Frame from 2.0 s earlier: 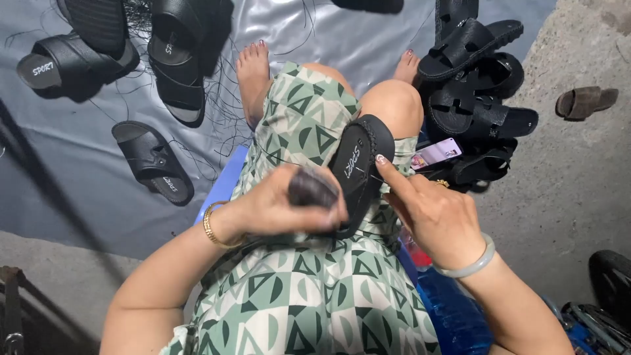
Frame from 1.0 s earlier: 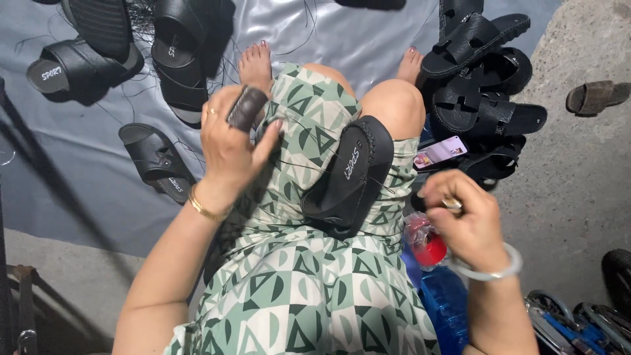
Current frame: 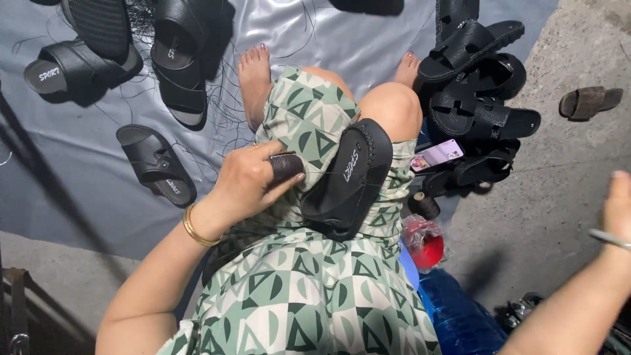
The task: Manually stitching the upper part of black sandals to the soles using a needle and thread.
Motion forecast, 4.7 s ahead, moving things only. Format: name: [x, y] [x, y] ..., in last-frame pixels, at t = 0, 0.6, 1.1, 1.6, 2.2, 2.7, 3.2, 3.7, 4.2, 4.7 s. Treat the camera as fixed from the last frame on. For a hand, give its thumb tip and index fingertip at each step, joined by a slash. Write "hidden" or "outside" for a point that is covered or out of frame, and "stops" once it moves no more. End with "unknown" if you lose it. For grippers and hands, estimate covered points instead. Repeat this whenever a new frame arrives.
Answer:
stitching awl with wooden handle: [407, 202] [421, 197] [435, 189] [419, 192] [413, 180] [403, 177] [392, 179] [415, 186] [446, 233] [412, 194]
black stitching thread: [325, 174] [288, 114] hidden hidden hidden hidden hidden hidden [396, 200] [374, 187]
left hand: [301, 176]/[289, 173] [267, 82]/[258, 101] [302, 174]/[310, 160] [340, 193]/[322, 123] [367, 205]/[364, 128] [364, 204]/[365, 128] [340, 224]/[341, 218] [349, 190]/[366, 151] [326, 150]/[331, 125] [357, 210]/[338, 214]

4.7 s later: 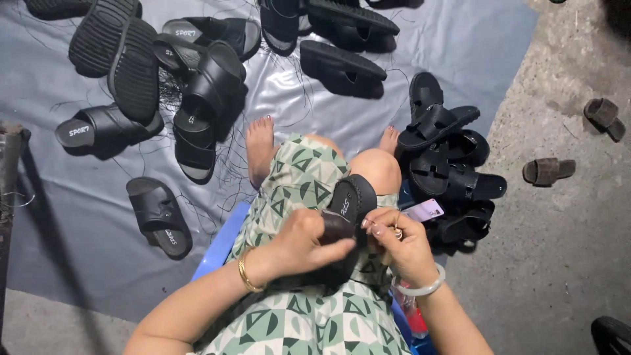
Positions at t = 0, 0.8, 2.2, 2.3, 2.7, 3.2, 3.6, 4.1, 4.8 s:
black SPORT slide sandal: [347, 217] [339, 222] [339, 222] [341, 222] [346, 224] [341, 227] [341, 235] [346, 229] [347, 225]
stitching awl with wooden handle: [394, 232] hidden [401, 227] [402, 227] [398, 227] [388, 220] [386, 223] [379, 224] [402, 225]
black stitching thread: [363, 225] [401, 218] hidden hidden hidden hidden hidden hidden hidden
left hand: [349, 243]/[333, 247] [320, 214]/[299, 217] [279, 178]/[267, 153] [335, 218]/[320, 167] [360, 235]/[355, 177] [356, 235]/[354, 179] [356, 241]/[356, 183] [342, 256]/[343, 250] [346, 225]/[360, 194]
right hand: [371, 226]/[374, 234] [534, 218]/[536, 206] [395, 235]/[373, 211] [394, 235]/[373, 212] [399, 238]/[374, 212] [380, 230]/[369, 213] [376, 232]/[370, 217] [381, 227]/[352, 206] [397, 238]/[373, 207]

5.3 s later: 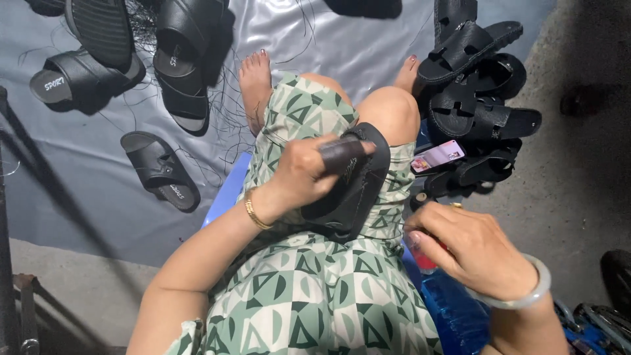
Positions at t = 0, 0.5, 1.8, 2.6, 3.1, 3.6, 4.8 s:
black SPORT slide sandal: [349, 185] [353, 187] [349, 181] [349, 181] [351, 177] [347, 175] [357, 173]
stitching awl with wooden handle: [417, 197] [415, 213] [451, 185] [436, 185] [426, 185] [402, 171] [397, 173]
black stitching thread: hidden [409, 180] [430, 186] hidden hidden hidden hidden
left hand: [337, 156]/[361, 141] [345, 174]/[331, 169] [254, 57]/[264, 79] [142, 89]/[152, 99] [369, 192]/[359, 126] [370, 187]/[364, 127] [345, 176]/[338, 174]
right hand: [419, 231]/[415, 229] [401, 179]/[402, 194] [436, 177]/[429, 193] [426, 187]/[411, 159] [418, 189]/[389, 164] [401, 186]/[384, 168] [413, 175]/[379, 157]

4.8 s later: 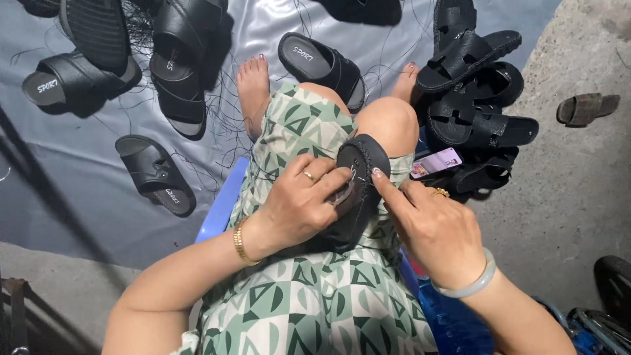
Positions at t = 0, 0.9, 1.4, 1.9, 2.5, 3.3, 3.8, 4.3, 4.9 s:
black SPORT slide sandal: [355, 193] [354, 194] [350, 198] [350, 198] [350, 198] [350, 198] [350, 198] [344, 194] [341, 196]
stitching awl with wooden handle: [394, 190] [488, 221] [432, 211] [416, 205] [443, 207] [487, 211] [425, 197] [421, 194] [411, 185]
black stitching thread: hidden [406, 198] [391, 198] [384, 199] [420, 183] [448, 198] hidden hidden hidden
left hand: [343, 194]/[336, 191] [364, 185]/[376, 164] [321, 168]/[306, 160] [366, 231]/[350, 237] [321, 187]/[312, 181] [338, 152]/[340, 141] [196, 138]/[178, 140] [372, 203]/[361, 141] [372, 200]/[362, 140]
right hand: [411, 193]/[377, 175] [482, 223]/[429, 194] [404, 222]/[412, 206] [389, 203]/[381, 207] [553, 166]/[568, 146] [461, 199]/[449, 215] [424, 202]/[389, 182] [431, 202]/[386, 177] [415, 196]/[387, 179]

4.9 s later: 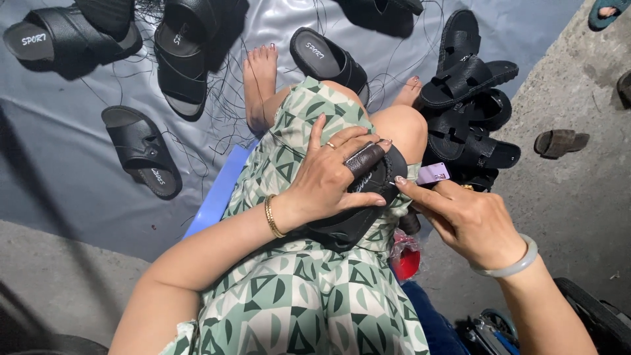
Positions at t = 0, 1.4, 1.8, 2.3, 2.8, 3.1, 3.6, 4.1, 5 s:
black SPORT slide sandal: [363, 195] [370, 197] [375, 197] [368, 199] [362, 198] [362, 198] [359, 195] [359, 195] [374, 216]
stitching awl with wooden handle: [424, 193] [412, 187] [467, 221] [487, 224] [471, 242] [435, 216] [447, 206] [458, 197] [430, 281]
black stitching thread: hidden hidden hidden [412, 196] [343, 177] [423, 202] [344, 178] [423, 177] hidden
left hand: [385, 203]/[386, 144] [367, 202]/[376, 157] [388, 193]/[398, 172] [385, 186]/[400, 169] [322, 139]/[312, 119] [360, 188]/[349, 185] [337, 181]/[310, 176] [283, 34]/[285, 59] [376, 256]/[333, 258]
right hand: [425, 204]/[402, 184] [420, 200]/[401, 184] [480, 228]/[430, 200] [497, 237]/[450, 200] [442, 241]/[441, 204] [412, 214]/[400, 206] [588, 176]/[611, 160] [439, 187]/[435, 195] [405, 273]/[418, 240]

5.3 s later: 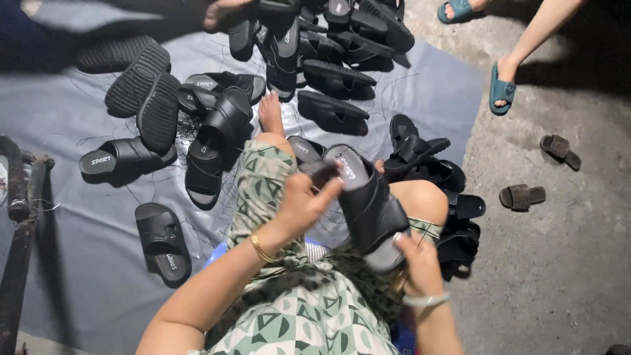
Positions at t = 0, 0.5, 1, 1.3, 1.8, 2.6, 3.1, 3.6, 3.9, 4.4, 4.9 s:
black SPORT slide sandal with stud: [306, 150] [306, 150] [315, 151] [330, 121] [355, 173] [356, 169] [338, 168] stops
stitching awl with wooden handle: [402, 279] [356, 168] [330, 191] [343, 185] [422, 220] [440, 257] [344, 246] [376, 224] [378, 224] [377, 221] [368, 224]
black stitching thread: hidden hidden hidden hidden hidden hidden [342, 241] [328, 218] hidden hidden hidden
left hand: [340, 179]/[340, 174] [282, 146]/[279, 139] [290, 142]/[287, 138] [320, 133]/[303, 108] [351, 198]/[337, 194] [333, 199]/[337, 172] [337, 232]/[334, 208] [159, 135]/[147, 147] [331, 246]/[329, 221] [338, 252]/[335, 218] [340, 255]/[335, 219]
right hand: [390, 231]/[392, 219] [351, 139]/[352, 141] [331, 169]/[333, 171] [345, 154]/[346, 154] [404, 206]/[408, 179] [426, 243]/[431, 230] [329, 262]/[326, 261] [369, 227]/[368, 213] [373, 230]/[356, 212] [375, 228]/[355, 209] [383, 231]/[349, 209]

